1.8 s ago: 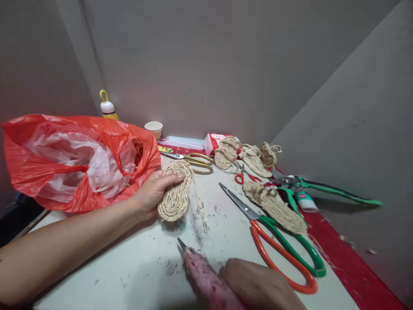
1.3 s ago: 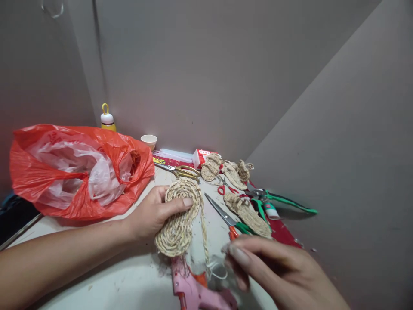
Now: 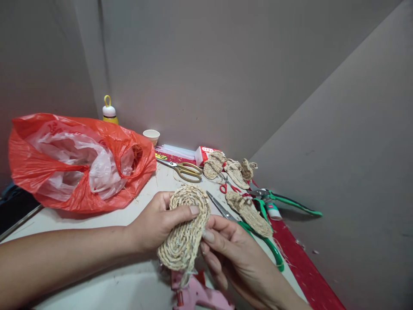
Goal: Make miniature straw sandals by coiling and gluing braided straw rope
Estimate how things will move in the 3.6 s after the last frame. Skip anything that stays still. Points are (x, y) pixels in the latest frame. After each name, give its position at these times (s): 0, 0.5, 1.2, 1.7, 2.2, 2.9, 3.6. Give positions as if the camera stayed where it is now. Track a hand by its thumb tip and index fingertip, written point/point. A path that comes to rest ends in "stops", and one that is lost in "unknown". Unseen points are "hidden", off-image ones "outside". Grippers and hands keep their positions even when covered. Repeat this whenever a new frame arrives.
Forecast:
coiled straw sandal sole: (185, 227) (184, 229) (186, 233) (187, 230) (185, 226) (185, 222) (178, 212)
left hand: (205, 210)/(199, 224) (206, 216)/(203, 229) (210, 222)/(200, 230) (208, 221)/(199, 230) (206, 211)/(198, 212) (203, 214)/(200, 215) (191, 200)/(191, 206)
right hand: (203, 231)/(204, 239) (203, 233)/(205, 241) (203, 240)/(200, 246) (200, 243)/(198, 242) (199, 241)/(194, 224) (201, 232)/(195, 217) (199, 235)/(183, 220)

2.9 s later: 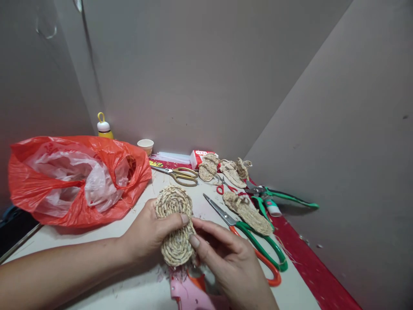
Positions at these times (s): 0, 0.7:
coiled straw sandal sole: (175, 226) (170, 218)
left hand: (191, 217)/(188, 219) (180, 205)/(180, 210)
right hand: (191, 235)/(186, 221) (189, 238)/(176, 225)

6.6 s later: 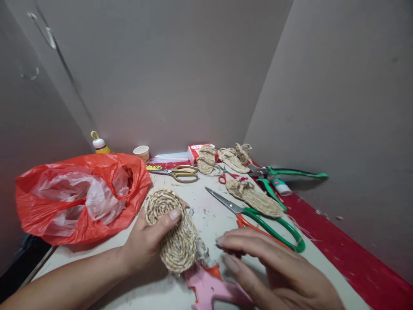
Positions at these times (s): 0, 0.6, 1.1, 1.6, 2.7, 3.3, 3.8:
coiled straw sandal sole: (171, 229) (180, 241) (180, 246) (180, 244) (193, 225) (193, 226) (188, 218)
left hand: (180, 209)/(182, 208) (188, 224)/(186, 236) (191, 229)/(188, 242) (190, 224)/(188, 231) (190, 240)/(209, 211) (192, 245)/(208, 216) (186, 238)/(203, 211)
right hand: (231, 256)/(224, 249) (212, 261)/(201, 244) (207, 261)/(197, 250) (208, 281)/(193, 246) (211, 246)/(204, 219) (214, 245)/(207, 227) (217, 241)/(212, 234)

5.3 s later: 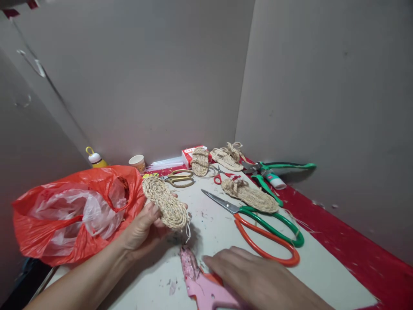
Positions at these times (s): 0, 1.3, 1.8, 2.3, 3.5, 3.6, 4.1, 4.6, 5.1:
coiled straw sandal sole: (165, 202) (150, 196) (157, 200) (159, 200) (161, 202) (161, 202) (161, 201) (156, 207) (175, 230)
pink hot glue gun: (205, 288) hidden hidden (220, 263) hidden hidden hidden (202, 287) (207, 308)
left hand: (160, 206)/(172, 200) (136, 199)/(161, 194) (144, 200)/(167, 196) (147, 198)/(169, 196) (148, 196)/(171, 199) (149, 195)/(170, 197) (148, 193)/(170, 197) (141, 203)/(166, 199) (157, 229)/(189, 223)

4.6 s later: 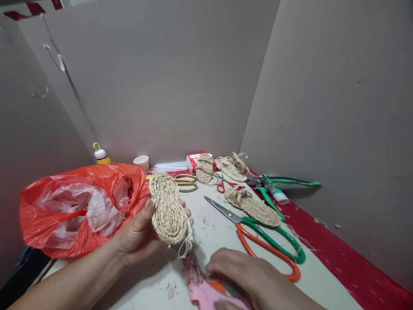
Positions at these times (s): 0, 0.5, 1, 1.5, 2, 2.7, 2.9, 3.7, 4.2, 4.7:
coiled straw sandal sole: (168, 208) (181, 232) (182, 230) (180, 231) (176, 239) (175, 232) (184, 238) (170, 209) (160, 214) (167, 219)
left hand: (154, 203)/(176, 202) (171, 230)/(199, 228) (174, 234)/(200, 227) (175, 246)/(196, 222) (196, 287)/(204, 233) (191, 270)/(191, 215) (204, 278)/(197, 208) (170, 203)/(178, 209) (161, 203)/(160, 207) (163, 199)/(165, 195)
right hand: (210, 290)/(208, 285) (207, 260)/(204, 291) (205, 259)/(205, 281) (209, 257)/(205, 280) (213, 254)/(206, 265) (207, 290)/(232, 217) (206, 287)/(243, 219) (238, 217)/(242, 225) (231, 221)/(227, 205) (227, 230)/(220, 217)

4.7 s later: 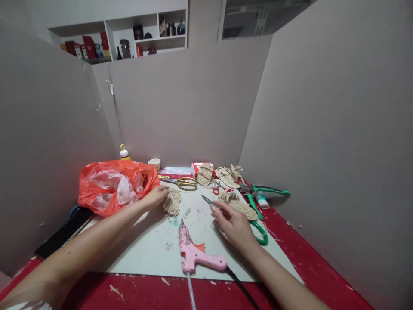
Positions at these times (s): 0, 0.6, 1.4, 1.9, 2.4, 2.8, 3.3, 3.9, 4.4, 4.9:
left hand: (172, 187)/(173, 186) (182, 237)/(181, 238) (192, 171)/(194, 161) (158, 141)/(172, 140) (153, 141)/(164, 138) (168, 148)/(177, 148) (182, 163)/(189, 165) (175, 158)/(180, 162) (162, 145)/(163, 153) (177, 154)/(177, 159)
right hand: (212, 207)/(210, 203) (216, 207)/(223, 220) (194, 195)/(192, 187) unknown

